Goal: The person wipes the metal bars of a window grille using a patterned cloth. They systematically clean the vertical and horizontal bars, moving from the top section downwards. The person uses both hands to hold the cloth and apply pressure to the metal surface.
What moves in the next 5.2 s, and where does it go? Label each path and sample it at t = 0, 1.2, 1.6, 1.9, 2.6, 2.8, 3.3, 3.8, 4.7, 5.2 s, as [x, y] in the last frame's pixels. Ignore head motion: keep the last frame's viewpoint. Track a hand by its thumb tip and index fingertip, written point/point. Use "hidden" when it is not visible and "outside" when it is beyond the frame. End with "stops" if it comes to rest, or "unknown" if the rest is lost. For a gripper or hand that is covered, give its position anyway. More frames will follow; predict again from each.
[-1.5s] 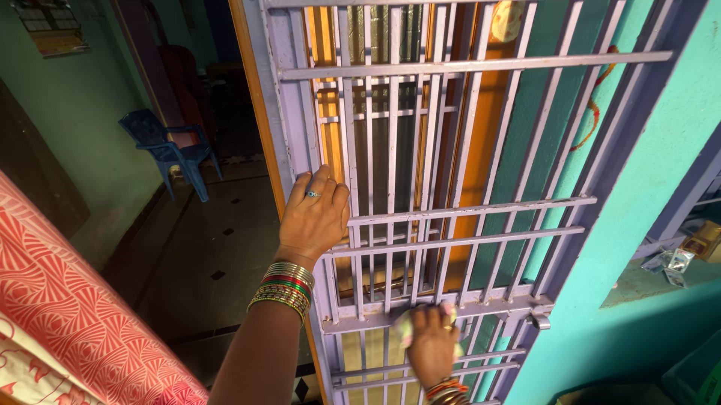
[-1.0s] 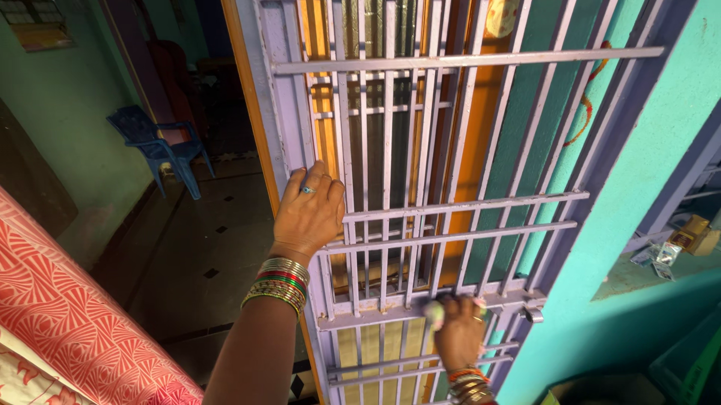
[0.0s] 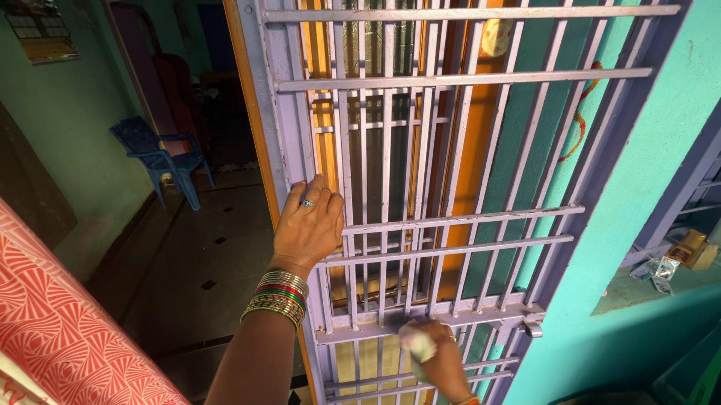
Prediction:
floral patterned cloth: [417, 341] [452, 301] [408, 325] [453, 316] [471, 318] [471, 333] [490, 296] [492, 279] [481, 308] [537, 292]
right hand: [413, 348]/[416, 329] [438, 304]/[468, 283] [399, 343]/[405, 313] [443, 326]/[451, 304] [463, 331]/[476, 308] [476, 335]/[478, 314] [482, 290]/[494, 279] [475, 276]/[499, 269] [475, 315]/[488, 302] [529, 289]/[551, 279]

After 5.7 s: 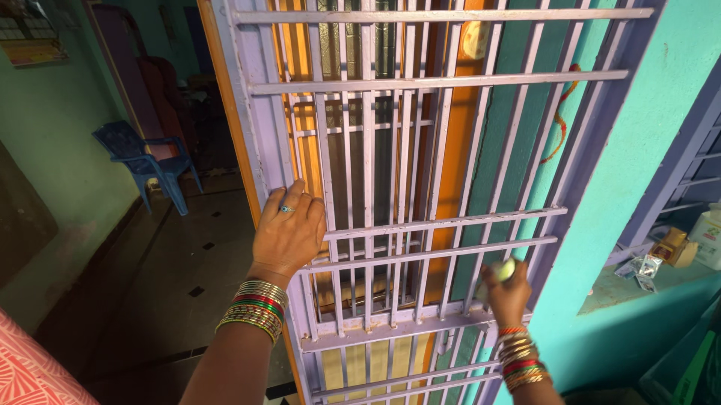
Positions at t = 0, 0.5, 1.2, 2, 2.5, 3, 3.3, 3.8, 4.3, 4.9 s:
floral patterned cloth: [499, 273] [487, 305] [519, 286] [477, 311] [492, 330] [500, 363] [543, 320] [539, 327] [555, 274] [546, 353]
right hand: [484, 267]/[506, 260] [478, 311]/[497, 297] [508, 286]/[526, 271] [463, 313]/[484, 305] [483, 339]/[497, 312] [500, 383]/[493, 354] [531, 327]/[547, 308] [531, 326]/[542, 313] [545, 271]/[551, 261] [552, 354]/[543, 327]

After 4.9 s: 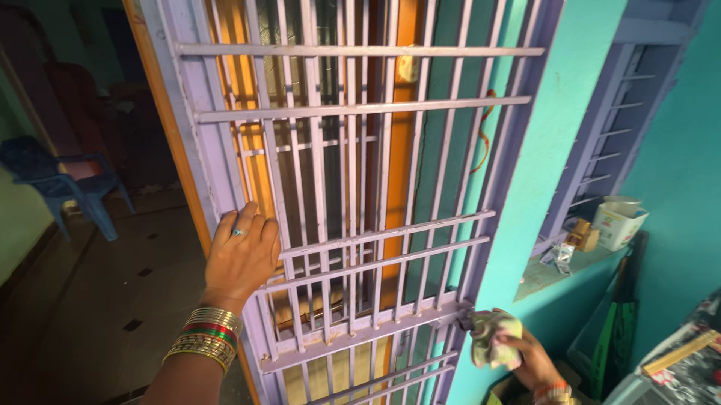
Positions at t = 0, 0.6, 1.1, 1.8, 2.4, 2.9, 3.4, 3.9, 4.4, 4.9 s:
floral patterned cloth: [493, 337] [490, 357] [496, 348] [513, 322] [509, 318] [522, 324] [518, 333] [534, 335] [516, 332] [512, 328]
left hand: [276, 229]/[267, 229] [313, 275]/[291, 253] [477, 352]/[479, 333] [489, 325]/[466, 292] [494, 322]/[466, 283] [463, 313]/[452, 300] [510, 304]/[506, 309] [516, 292]/[517, 298] [509, 300]/[511, 296] [484, 289]/[480, 286]
right hand: [498, 337]/[489, 314] [500, 360]/[494, 336] [516, 345]/[505, 318] [544, 306]/[531, 298] [552, 311]/[539, 300] [542, 294]/[538, 299] [536, 310]/[529, 306] [543, 311]/[540, 303] [543, 321]/[531, 309] [537, 304]/[537, 303]

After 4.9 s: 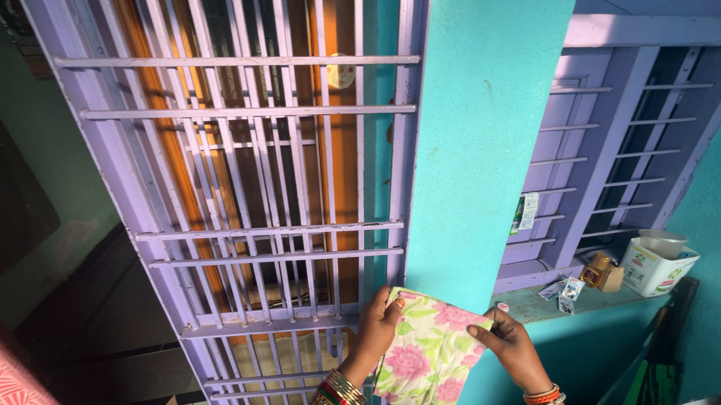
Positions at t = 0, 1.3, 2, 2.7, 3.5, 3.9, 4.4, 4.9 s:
floral patterned cloth: [430, 349] [440, 329] [431, 308] [411, 238] [424, 139] [411, 286] [412, 262] [406, 315]
left hand: [403, 300]/[403, 298] [440, 350]/[424, 293] [428, 314]/[424, 280] [370, 197]/[350, 173] stops
right hand: [471, 330]/[475, 330] [451, 293]/[454, 289] [430, 309]/[429, 291] [398, 247]/[417, 225] [409, 137]/[420, 121] [398, 287]/[402, 282] [398, 263]/[413, 243] [393, 309]/[405, 300]

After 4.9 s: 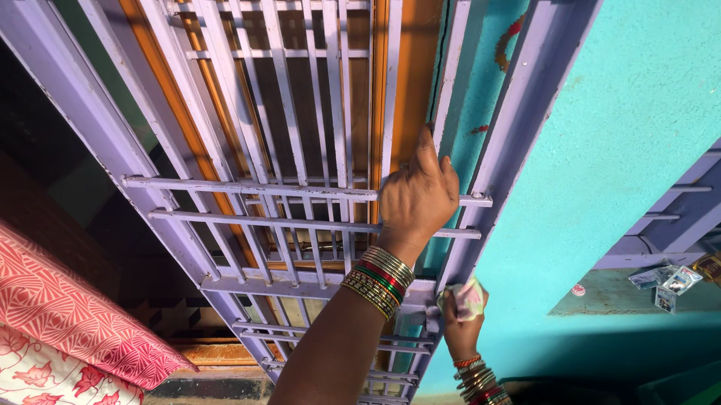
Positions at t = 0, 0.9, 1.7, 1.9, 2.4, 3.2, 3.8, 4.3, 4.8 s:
floral patterned cloth: [464, 300] [463, 318] [458, 326] [446, 344] [462, 331] [439, 343] [423, 328] [439, 336] [432, 329]
left hand: [445, 160]/[422, 123] [450, 162]/[427, 123] [452, 165]/[422, 113] [453, 164]/[422, 109] [462, 176]/[421, 115] [274, 201]/[274, 166] [270, 195]/[270, 164] [260, 193]/[266, 163] [257, 195]/[264, 160]
right hand: [449, 290]/[465, 282] [451, 316]/[463, 303] [437, 316]/[462, 311] [433, 326]/[456, 328] [448, 325]/[465, 319] [417, 326]/[450, 330] [414, 325]/[436, 328] [427, 326]/[448, 342] [425, 323]/[441, 343]

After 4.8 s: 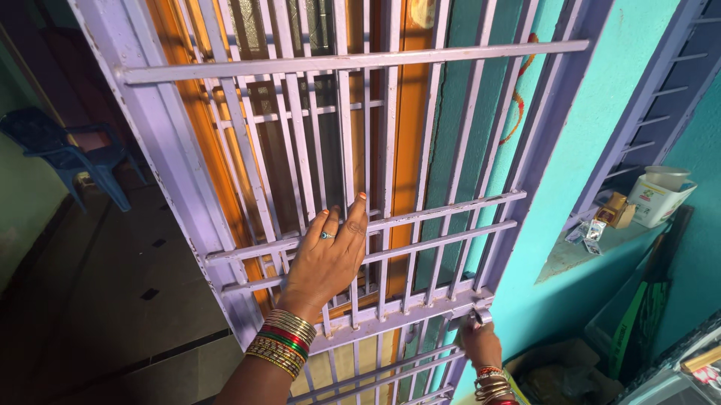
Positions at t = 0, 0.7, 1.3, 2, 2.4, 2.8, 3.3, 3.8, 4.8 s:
floral patterned cloth: [470, 325] [462, 329] [450, 344] [451, 349] [445, 351] [464, 346] [472, 341] [451, 334] [430, 350]
right hand: [465, 322]/[480, 335] [453, 334]/[472, 329] [436, 342]/[460, 335] [447, 358]/[464, 347] [446, 362]/[457, 347] [459, 353]/[472, 344] [466, 339]/[487, 341] [440, 336]/[444, 340] [424, 363]/[434, 357]

